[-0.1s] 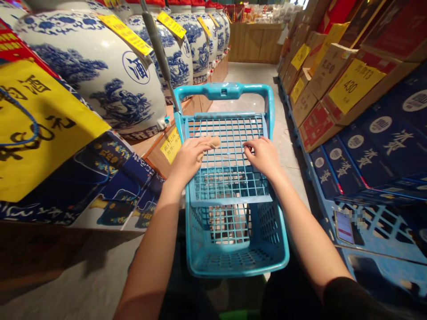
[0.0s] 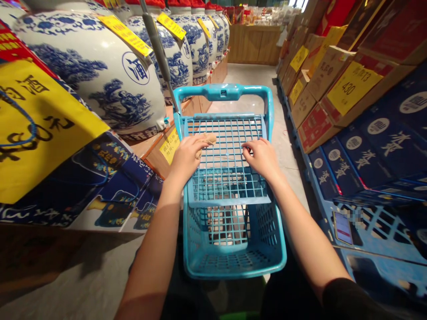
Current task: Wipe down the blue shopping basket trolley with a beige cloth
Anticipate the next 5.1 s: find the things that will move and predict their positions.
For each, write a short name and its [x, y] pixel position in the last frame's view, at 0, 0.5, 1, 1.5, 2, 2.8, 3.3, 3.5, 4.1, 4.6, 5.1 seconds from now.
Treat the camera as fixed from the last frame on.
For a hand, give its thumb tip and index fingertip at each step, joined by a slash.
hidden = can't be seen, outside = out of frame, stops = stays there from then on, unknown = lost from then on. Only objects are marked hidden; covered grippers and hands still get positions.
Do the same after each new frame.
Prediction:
beige cloth: [207, 140] [204, 139] [200, 133] [201, 136] [229, 154] [210, 157] [217, 159] [233, 171] [220, 140] [209, 130] [232, 153]
blue shopping basket trolley: [228, 185] [229, 185] [227, 186] [227, 186] [229, 185] [228, 184] [230, 181] [230, 182] [230, 179] [233, 168] [233, 169]
left hand: [200, 152]/[213, 148] [195, 151]/[207, 146] [195, 148]/[208, 139] [196, 148]/[209, 141] [213, 166]/[234, 157] [201, 168]/[214, 163] [205, 172]/[222, 167] [218, 182]/[236, 179] [211, 153]/[226, 147] [202, 144]/[212, 137] [216, 167]/[232, 164]
right hand: [245, 149]/[240, 151] [245, 149]/[240, 151] [244, 149]/[239, 150] [244, 150]/[239, 150] [245, 149]/[240, 150] [245, 149]/[240, 150] [245, 149]/[239, 149] [246, 148]/[240, 148] [246, 147]/[240, 148] [246, 139]/[238, 139] [246, 139]/[238, 140]

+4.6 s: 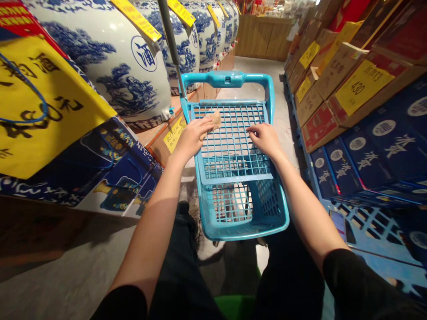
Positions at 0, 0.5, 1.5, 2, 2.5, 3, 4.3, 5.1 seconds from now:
beige cloth: [214, 121] [235, 145] [237, 135] [239, 135] [232, 130] [208, 116] [232, 141] [218, 131]
blue shopping basket trolley: [235, 161] [235, 162] [233, 163] [233, 169] [235, 178] [232, 190] [229, 196] [239, 187]
left hand: [207, 135]/[217, 128] [219, 158]/[235, 156] [220, 149]/[236, 145] [225, 148]/[240, 146] [223, 148]/[239, 145] [203, 136]/[216, 130] [215, 151]/[231, 147] [210, 149]/[226, 144]
right hand: [250, 133]/[242, 133] [249, 133]/[242, 133] [249, 136]/[241, 137] [250, 139]/[243, 140] [252, 144]/[245, 146] [249, 151]/[242, 152] [247, 155]/[240, 156] [254, 149]/[247, 149]

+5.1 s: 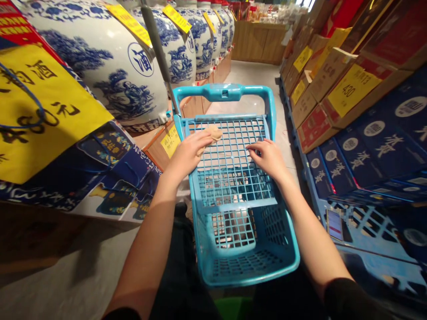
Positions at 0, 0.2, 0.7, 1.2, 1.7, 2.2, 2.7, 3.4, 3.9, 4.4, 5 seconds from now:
beige cloth: [213, 134] [233, 160] [231, 159] [230, 145] [245, 151] [230, 149] [220, 148] [235, 154] [243, 155] [242, 157] [242, 169]
blue shopping basket trolley: [235, 188] [233, 179] [230, 171] [225, 154] [223, 141] [222, 143] [224, 142] [223, 143] [223, 142] [222, 142] [220, 153]
left hand: [206, 152]/[221, 147] [220, 175]/[236, 177] [213, 176]/[232, 175] [217, 153]/[232, 151] [229, 158]/[245, 159] [211, 160]/[226, 160] [205, 163]/[219, 163] [220, 167]/[234, 168] [228, 171]/[242, 173] [228, 165]/[244, 159] [230, 178]/[242, 170]
right hand: [249, 151]/[243, 151] [247, 145]/[240, 146] [245, 141]/[238, 142] [239, 130]/[233, 130] [237, 122]/[231, 122] [237, 123]/[231, 124] [237, 123]/[232, 123] [236, 124]/[231, 123] [235, 124]/[232, 124] [236, 124]/[231, 124] [233, 135]/[231, 134]

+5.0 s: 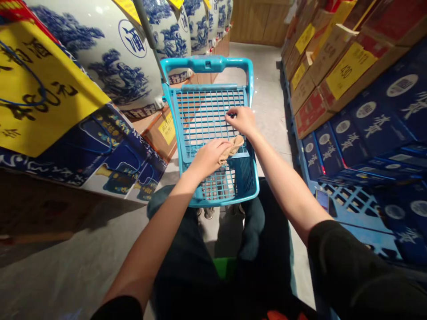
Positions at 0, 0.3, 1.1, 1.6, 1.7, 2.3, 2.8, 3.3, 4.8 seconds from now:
beige cloth: [234, 147] [249, 156] [246, 150] [247, 150] [248, 151] [250, 149] [248, 144] [235, 147] [231, 152]
blue shopping basket trolley: [214, 135] [215, 139] [214, 140] [214, 140] [215, 140] [215, 140] [213, 143] stops
left hand: [222, 156]/[233, 148] [241, 162]/[252, 159] [239, 160]/[245, 157] [239, 161]/[248, 156] [240, 161]/[247, 156] [242, 162]/[250, 154] [246, 155]/[252, 145] [232, 161]/[241, 152] [225, 163]/[234, 157]
right hand: [226, 117]/[224, 116] [227, 119]/[225, 119] [229, 123]/[224, 117] [230, 120]/[227, 110] [233, 119]/[230, 109] [247, 126]/[246, 119] [248, 133]/[244, 124] [248, 134]/[243, 128] [248, 135]/[243, 130]

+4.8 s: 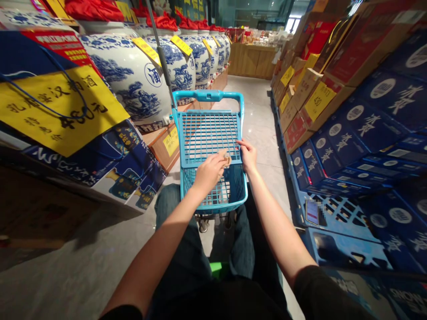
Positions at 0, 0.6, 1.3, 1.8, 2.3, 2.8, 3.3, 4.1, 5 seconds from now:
beige cloth: [225, 158] [230, 154] [221, 160] [228, 152] [201, 159] [220, 159] [226, 158] [229, 153] [224, 156]
left hand: [220, 167]/[228, 163] [226, 166]/[233, 163] [216, 169]/[224, 165] [234, 166]/[241, 164] [201, 169]/[207, 165] [215, 169]/[223, 164] [225, 167]/[232, 164] [235, 166]/[243, 161] [220, 168]/[230, 162]

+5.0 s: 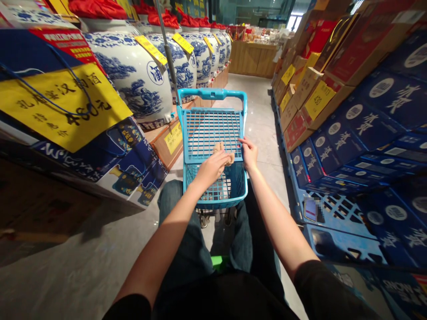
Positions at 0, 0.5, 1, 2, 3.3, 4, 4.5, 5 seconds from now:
beige cloth: [225, 153] [207, 154] [232, 149] [234, 154] [205, 156] [210, 156] [229, 157] [201, 160]
left hand: [221, 164]/[231, 159] [205, 165]/[215, 160] [238, 163]/[245, 161] [236, 163]/[241, 159] [206, 165]/[210, 161] [210, 165]/[214, 163] [229, 163]/[233, 159] [201, 165]/[205, 162]

